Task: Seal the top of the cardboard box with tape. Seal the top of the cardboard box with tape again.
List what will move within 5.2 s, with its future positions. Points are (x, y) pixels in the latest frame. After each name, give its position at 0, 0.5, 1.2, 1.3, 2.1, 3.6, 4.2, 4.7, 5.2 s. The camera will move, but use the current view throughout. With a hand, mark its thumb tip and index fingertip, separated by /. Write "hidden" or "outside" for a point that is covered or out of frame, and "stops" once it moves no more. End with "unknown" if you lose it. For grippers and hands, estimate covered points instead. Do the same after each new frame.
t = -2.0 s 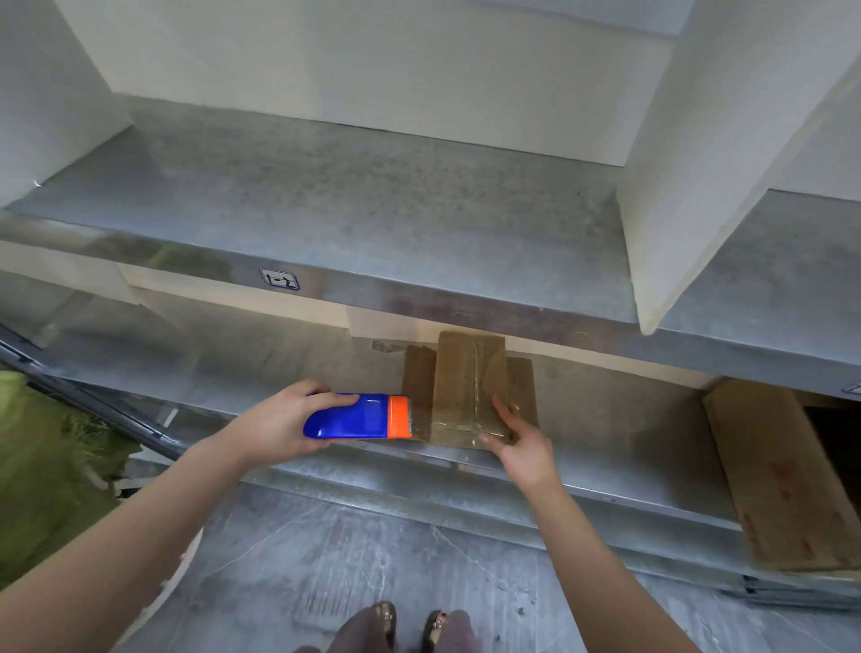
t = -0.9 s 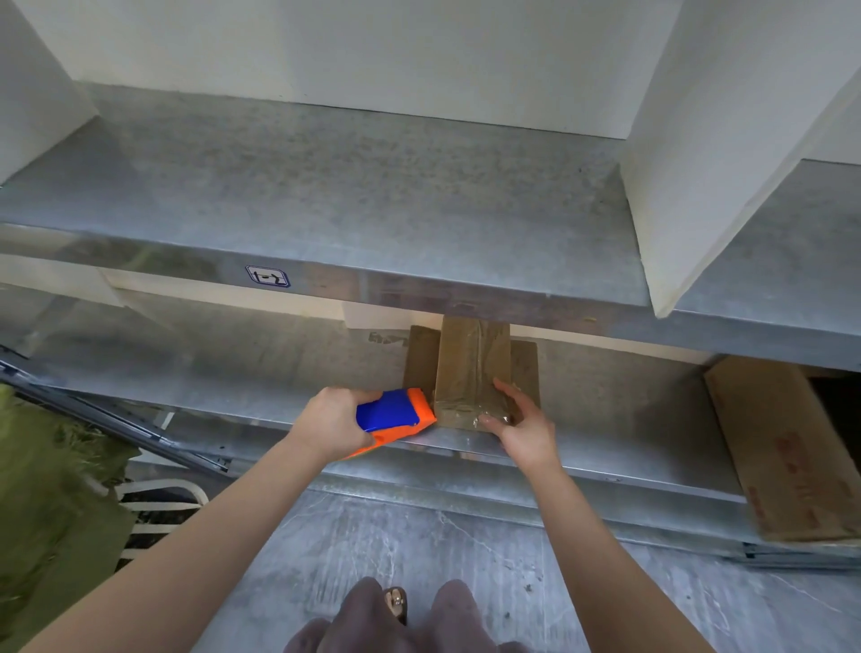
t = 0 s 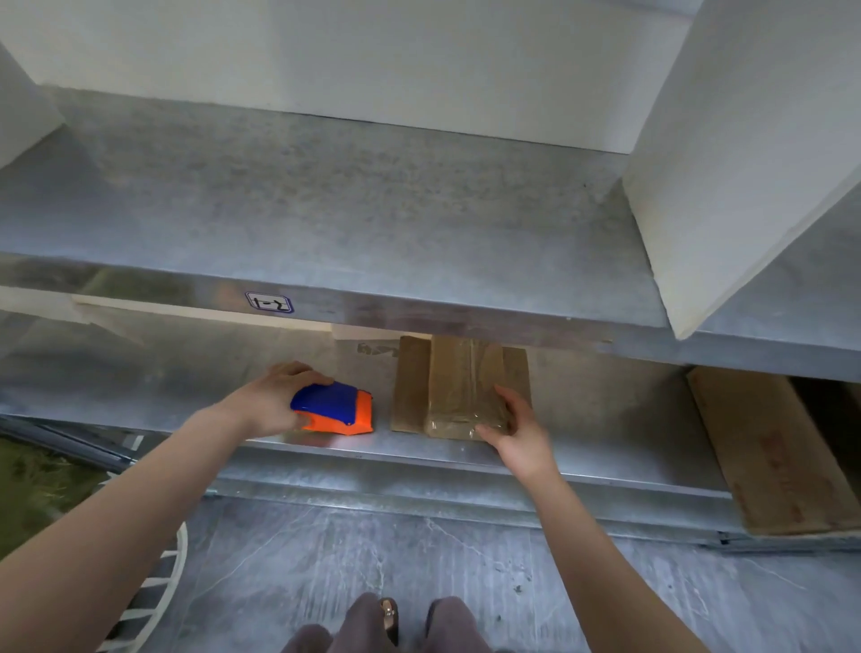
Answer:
small brown cardboard box: (465, 386) (466, 385) (467, 393) (467, 392) (469, 393) (471, 408) (467, 402) stops
left hand: (311, 418)/(329, 380) (430, 432)/(427, 381) (449, 430)/(431, 386) (446, 425)/(435, 383) (457, 436)/(448, 385) (460, 464)/(436, 408) (396, 459)/(402, 417) (300, 436)/(308, 387) (319, 421)/(326, 387)
right hand: (475, 425)/(495, 386) (491, 431)/(507, 400) (496, 425)/(506, 410) (495, 426)/(507, 408) (496, 418)/(510, 399) (468, 462)/(498, 430) (477, 462)/(487, 417) (356, 446)/(358, 404) (370, 437)/(384, 405)

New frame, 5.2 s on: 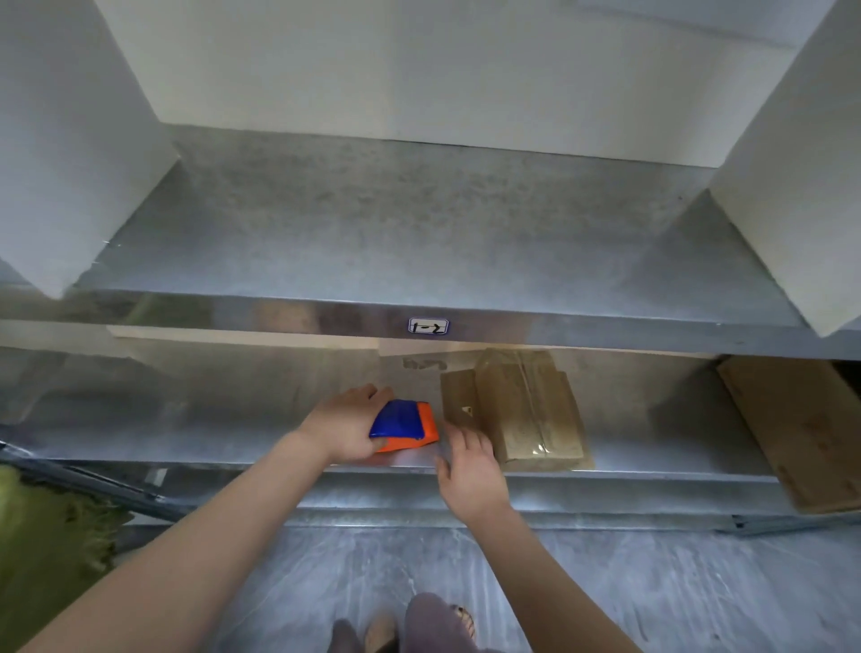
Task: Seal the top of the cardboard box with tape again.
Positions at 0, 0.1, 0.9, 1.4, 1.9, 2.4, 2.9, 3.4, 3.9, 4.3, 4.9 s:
blue and orange tape dispenser: (387, 423) (386, 425) (387, 441) (444, 474) (459, 454) (436, 451) (451, 449) (440, 456) (435, 457) (444, 455) (392, 440)
left hand: (390, 439)/(390, 404) (394, 442)/(391, 405) (369, 468)/(381, 414) (429, 515)/(435, 446) (454, 492)/(451, 428) (435, 476)/(429, 423) (451, 472)/(448, 424) (431, 480)/(434, 429) (428, 476)/(431, 428) (436, 471)/(437, 425) (385, 452)/(390, 410)
right hand: (440, 451)/(447, 418) (443, 451)/(450, 418) (446, 437)/(437, 440) (535, 473)/(533, 481) (619, 454)/(614, 460) (591, 451)/(589, 460) (574, 458)/(582, 447) (544, 459)/(547, 411) stops

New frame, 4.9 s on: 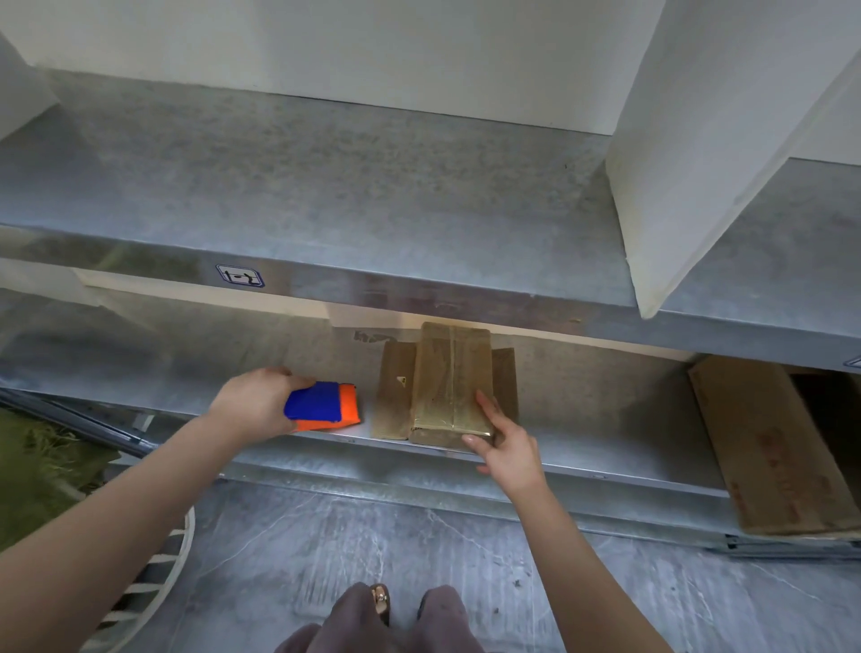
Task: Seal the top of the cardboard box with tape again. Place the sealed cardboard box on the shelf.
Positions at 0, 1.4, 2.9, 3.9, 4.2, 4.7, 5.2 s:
small brown cardboard box: (451, 385) (451, 383) (456, 388) (456, 411) (468, 409) (474, 373) (471, 406)
left hand: (303, 415)/(318, 376) (436, 446)/(432, 404) (432, 436)/(438, 382) (459, 410)/(414, 365) (465, 390)/(432, 355) (455, 413)/(434, 385) (447, 461)/(425, 424)
right hand: (462, 437)/(476, 388) (466, 444)/(478, 418) (477, 434)/(483, 404) (465, 435)/(502, 388) (484, 414)/(529, 386) (491, 420)/(536, 374) (476, 465)/(524, 425)

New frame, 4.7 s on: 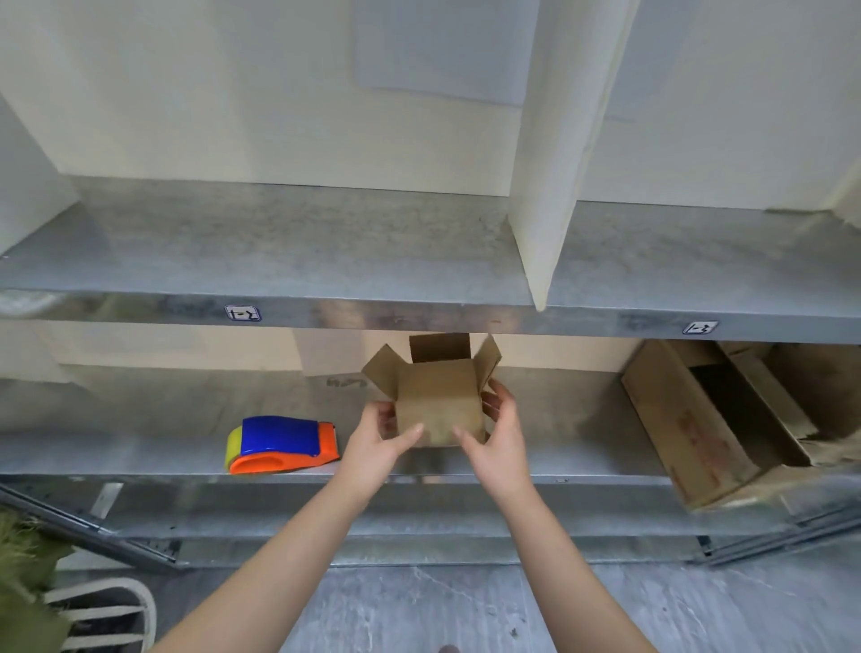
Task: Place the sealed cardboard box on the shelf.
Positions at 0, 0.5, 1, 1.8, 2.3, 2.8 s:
small brown cardboard box: (436, 393) (438, 427) (437, 425) (599, 423) (637, 421) (636, 419)
left hand: (422, 427)/(402, 406) (422, 477)/(399, 449) (389, 491)/(377, 430) (524, 477)/(523, 420) (635, 485)/(602, 441) (626, 478)/(599, 444)
right hand: (455, 430)/(487, 386) (448, 479)/(487, 439) (439, 483)/(470, 448) (612, 481)/(637, 444) (647, 472)/(685, 454) (648, 465)/(673, 473)

